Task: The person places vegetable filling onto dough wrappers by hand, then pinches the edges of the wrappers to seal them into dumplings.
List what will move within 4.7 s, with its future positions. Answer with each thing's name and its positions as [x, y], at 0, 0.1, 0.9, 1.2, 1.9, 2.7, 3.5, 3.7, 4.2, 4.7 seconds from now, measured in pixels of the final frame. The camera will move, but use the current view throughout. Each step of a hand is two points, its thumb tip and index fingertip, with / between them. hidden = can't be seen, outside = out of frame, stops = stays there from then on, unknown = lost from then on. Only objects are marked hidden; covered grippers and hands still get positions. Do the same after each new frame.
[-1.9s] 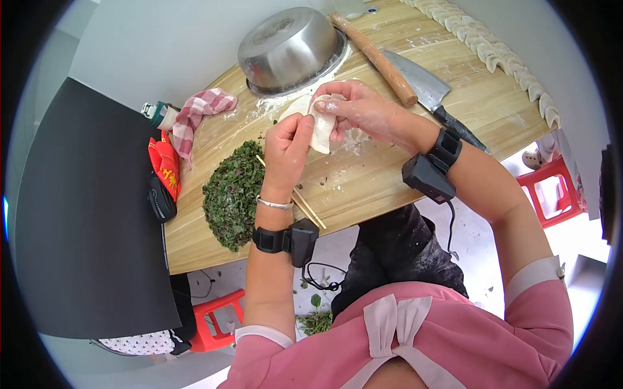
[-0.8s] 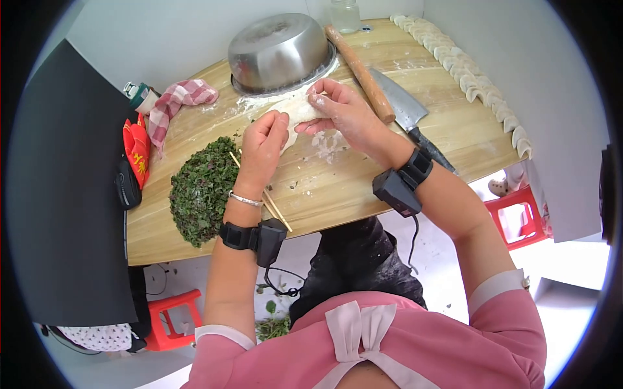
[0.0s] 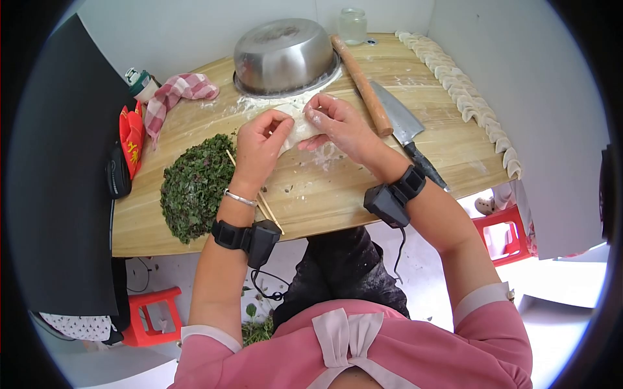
crescent-shaped dumpling: [299, 126] [295, 124] [296, 121] [310, 110] [478, 119] hidden [475, 122] stops
round dough wrapper: hidden hidden hidden hidden [275, 126] [275, 126] [275, 126] [271, 131] [278, 127] [293, 112]
left hand: [291, 122]/[290, 126] [285, 120]/[286, 120] [287, 125]/[285, 106] [301, 131]/[297, 103] [302, 134]/[305, 128] [227, 106]/[228, 100] [212, 107]/[213, 104] [214, 106]/[215, 104] [221, 106]/[223, 104] [258, 116]/[265, 120]
right hand: [309, 111]/[308, 117] [310, 111]/[309, 119] [305, 127]/[306, 107] [325, 111]/[323, 98] [481, 126]/[481, 118] [474, 68]/[473, 66] [271, 159]/[275, 150] [272, 153]/[276, 146] [280, 127]/[286, 128] [304, 92]/[304, 88]

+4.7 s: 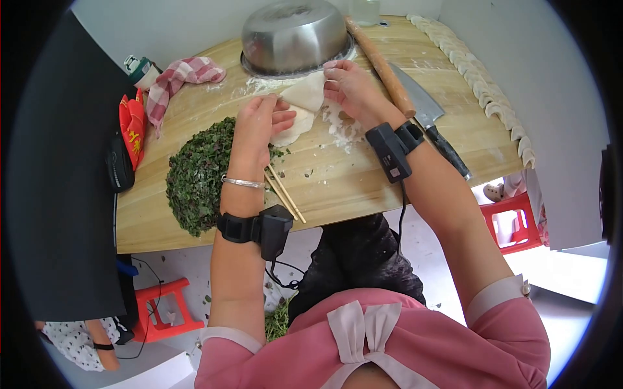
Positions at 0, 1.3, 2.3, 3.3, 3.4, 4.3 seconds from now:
round dough wrapper: [305, 93] [278, 101] [189, 197] [183, 235] [186, 233] [208, 210]
left hand: [274, 95]/[281, 100] [268, 90]/[286, 82] [163, 209]/[176, 177] [151, 257]/[156, 227] unknown
right hand: [321, 72]/[322, 68] [304, 83]/[310, 87] [274, 182]/[266, 181] [295, 161]/[286, 156] [278, 158]/[266, 154] [241, 167]/[229, 158]

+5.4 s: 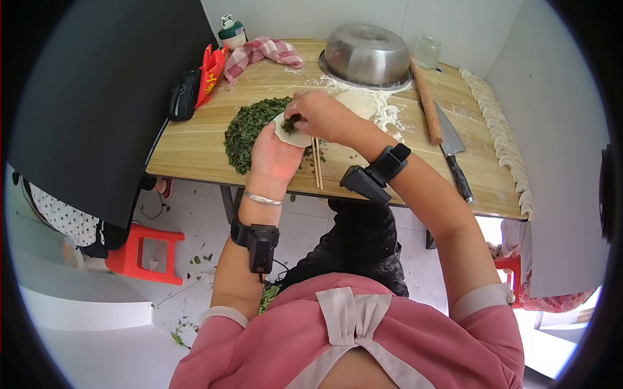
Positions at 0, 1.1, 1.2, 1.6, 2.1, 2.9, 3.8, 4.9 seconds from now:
round dough wrapper: [292, 131] [292, 129] [291, 129] [294, 130] [302, 132] [335, 110] [372, 94] [382, 98]
pinch of chopped greens: [291, 124] [292, 125] [291, 126] [294, 127] [302, 129] [336, 107] [372, 94] hidden
left hand: [274, 121]/[293, 108] [273, 119]/[292, 107] [273, 120]/[291, 108] [277, 119]/[297, 104] [282, 122]/[300, 109] [318, 96]/[339, 89] [355, 80]/[376, 81] [387, 103]/[386, 92]
right hand: [299, 122]/[291, 114] [298, 110]/[299, 107] [298, 104]/[300, 104] [302, 97]/[298, 106] [298, 110]/[311, 113] [334, 94]/[341, 93] [385, 111]/[388, 103] [398, 99]/[406, 93]

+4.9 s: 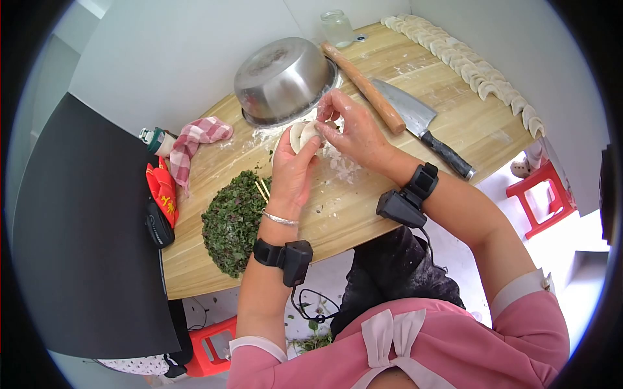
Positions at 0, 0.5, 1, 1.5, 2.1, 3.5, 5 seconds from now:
round dough wrapper: [305, 135] [291, 130] [293, 131] [297, 133] [297, 134] [299, 138] [309, 144]
left hand: [314, 136]/[308, 122] [290, 133]/[285, 121] [293, 133]/[288, 122] [300, 134]/[292, 122] [297, 134]/[291, 124] [302, 136]/[297, 125] [309, 141]/[305, 133]
right hand: [321, 125]/[325, 112] [324, 128]/[323, 106] [321, 134]/[319, 117] [317, 142]/[325, 131] [315, 136]/[320, 129] [318, 143]/[327, 132] [318, 142]/[325, 133]

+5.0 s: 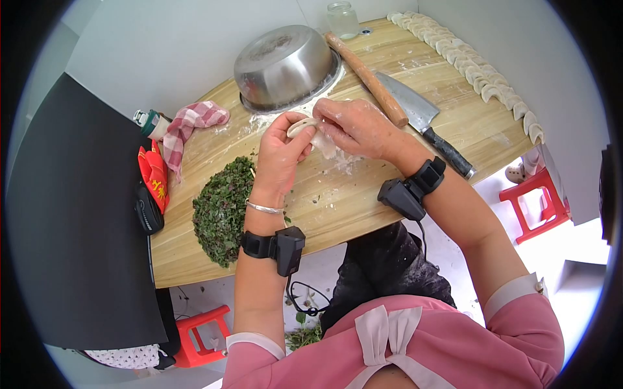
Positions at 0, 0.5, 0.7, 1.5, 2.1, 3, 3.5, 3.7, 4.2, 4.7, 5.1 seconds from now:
round dough wrapper: [311, 131] [318, 127] [318, 128] [321, 106] [324, 109] [327, 120] [326, 126] [325, 125] [324, 139] [325, 144] [326, 151]
left hand: [311, 128]/[307, 119] [308, 126]/[307, 114] [310, 127]/[309, 119] [275, 113]/[289, 107] [315, 127]/[305, 139] [313, 130]/[300, 147] [312, 127]/[305, 143] [306, 126]/[300, 145] [313, 127]/[307, 144] [296, 122]/[297, 148] [308, 126]/[302, 145]
right hand: [320, 129]/[328, 121] [323, 113]/[325, 111] [323, 117]/[327, 115] [321, 113]/[316, 115] [321, 113]/[317, 115] [321, 132]/[321, 134] [318, 142]/[317, 139] [316, 134]/[315, 133] [317, 138]/[315, 134] [314, 136]/[313, 142] [316, 146]/[316, 152]

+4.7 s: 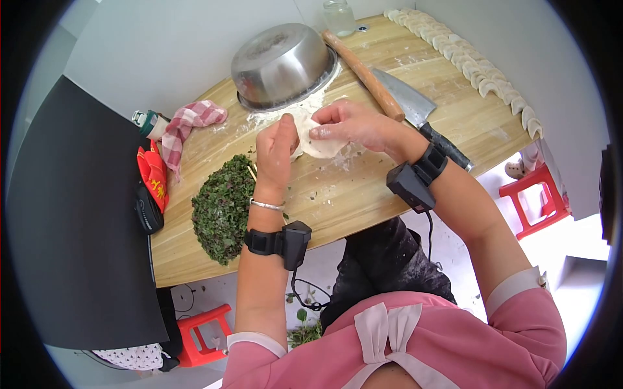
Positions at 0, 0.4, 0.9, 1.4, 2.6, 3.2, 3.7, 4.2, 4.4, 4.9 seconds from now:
round dough wrapper: [321, 140] [322, 147] [322, 141] [321, 132] [314, 119] [310, 124] [313, 119] [314, 116] [316, 114] [310, 124]
left hand: [292, 119]/[293, 144] [303, 123]/[298, 142] [297, 119]/[301, 136] [288, 122]/[293, 140] [299, 120]/[302, 140] [292, 115]/[305, 134] [294, 121]/[300, 141] [294, 119]/[300, 134] [302, 119]/[306, 134] [293, 115]/[308, 121]
right hand: [309, 132]/[309, 138] [312, 142]/[312, 149] [310, 128]/[310, 135] [310, 119]/[304, 125] [313, 107]/[312, 109] [315, 105]/[317, 112] [317, 100]/[318, 109] [321, 94]/[321, 104] [321, 92]/[321, 102] [317, 102]/[317, 114]

